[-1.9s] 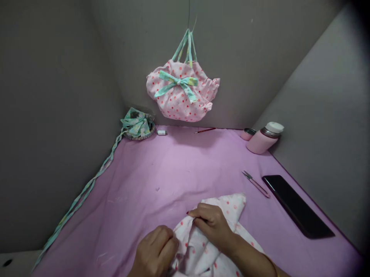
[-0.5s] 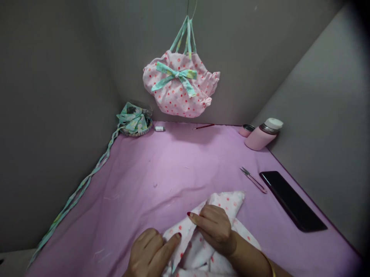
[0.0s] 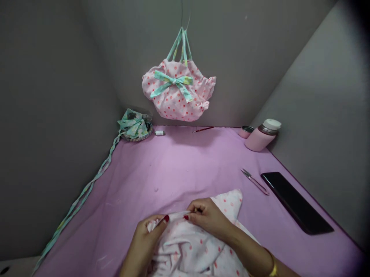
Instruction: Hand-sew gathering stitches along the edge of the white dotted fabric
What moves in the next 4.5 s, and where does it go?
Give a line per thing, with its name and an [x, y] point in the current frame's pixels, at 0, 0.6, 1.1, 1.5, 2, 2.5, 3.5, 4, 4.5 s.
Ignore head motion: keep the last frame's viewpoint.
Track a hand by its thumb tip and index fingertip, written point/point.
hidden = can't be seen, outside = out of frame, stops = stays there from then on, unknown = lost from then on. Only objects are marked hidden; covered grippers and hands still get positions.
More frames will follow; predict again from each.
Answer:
white fabric with pink dots: [201, 243] [194, 235] [191, 227] [190, 223] stops
left hand: [170, 218]/[170, 226] [167, 211]/[167, 218] [166, 207]/[164, 216] [165, 205]/[166, 214] stops
right hand: [187, 215]/[187, 220] [177, 205]/[175, 211] [173, 200]/[175, 207] [176, 207]/[170, 213] [176, 209]/[167, 214] [177, 208]/[166, 211] [177, 207]/[168, 211] [178, 208]/[167, 210] [177, 207]/[166, 209]

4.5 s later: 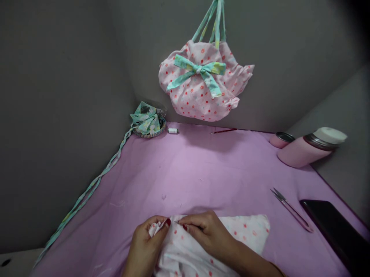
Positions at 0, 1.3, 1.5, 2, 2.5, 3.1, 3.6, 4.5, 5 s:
white fabric with pink dots: [200, 253] [201, 253] [202, 253] [204, 254] [205, 255] [205, 256] [205, 256] [206, 260] [205, 259]
sewing needle with white thread: [177, 222] [178, 223] [178, 224] [180, 228] [183, 228] [183, 226] [182, 226] [181, 223] [180, 223]
left hand: [171, 222]/[171, 228] [173, 220]/[172, 227] [176, 222]/[173, 228] [180, 227]/[173, 235] [181, 223]/[177, 233] [176, 223]/[175, 230] [172, 230]/[175, 235] [175, 231]/[179, 237] [174, 227]/[175, 239]
right hand: [186, 226]/[173, 226] [186, 224]/[175, 227] [186, 226]/[176, 227] [187, 230]/[177, 230] [186, 230]/[177, 217] [187, 230]/[178, 230] [186, 229]/[175, 229] [185, 226]/[175, 228] [184, 225]/[173, 226]

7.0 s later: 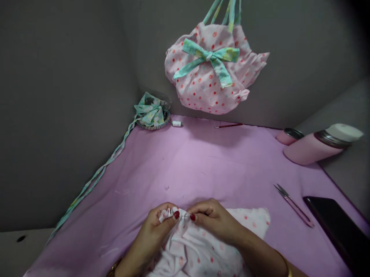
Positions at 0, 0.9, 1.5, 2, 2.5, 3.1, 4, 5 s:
left hand: [181, 213]/[179, 219] [181, 210]/[180, 218] [177, 210]/[177, 221] [178, 228]/[181, 223] [177, 230]/[184, 223] [179, 231]/[186, 223] [177, 209]/[174, 218] [177, 210]/[174, 219]

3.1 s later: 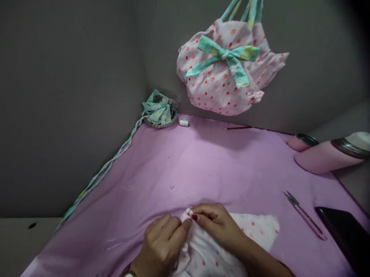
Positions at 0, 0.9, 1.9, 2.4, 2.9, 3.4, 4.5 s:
left hand: [185, 232]/[192, 225] [183, 209]/[179, 218] [183, 211]/[180, 219] [184, 211]/[183, 216] [186, 210]/[184, 218] [183, 211]/[179, 222] [180, 213]/[177, 224]

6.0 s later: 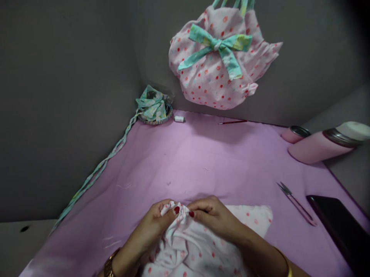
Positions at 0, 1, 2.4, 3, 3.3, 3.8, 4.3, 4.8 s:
left hand: [181, 207]/[180, 216] [179, 204]/[175, 214] [176, 224]/[183, 223] [178, 213]/[180, 220] [178, 206]/[177, 212] [180, 205]/[178, 214] [180, 206]/[173, 215] [179, 207]/[175, 217]

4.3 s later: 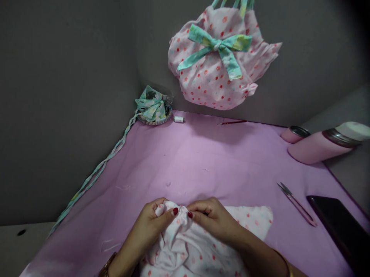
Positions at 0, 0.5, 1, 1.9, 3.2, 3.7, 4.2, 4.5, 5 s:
white fabric with pink dots: [205, 243] [205, 244] [205, 246] [209, 258] [214, 264] [216, 265] [218, 266] [216, 264] [209, 258]
sewing needle with white thread: [185, 212] [185, 214] [186, 213] [186, 208] [226, 172] hidden hidden hidden hidden
left hand: [180, 208]/[173, 217] [179, 209]/[175, 219] [185, 210]/[181, 219] [182, 210]/[177, 218] [186, 219]/[186, 222] [179, 213]/[181, 206] [179, 212]/[179, 204] [179, 215]/[179, 206] [167, 223]/[172, 219]
right hand: [188, 214]/[179, 215] [188, 215]/[180, 216] [188, 215]/[182, 218] [189, 211]/[187, 210] [231, 166]/[228, 169] unknown

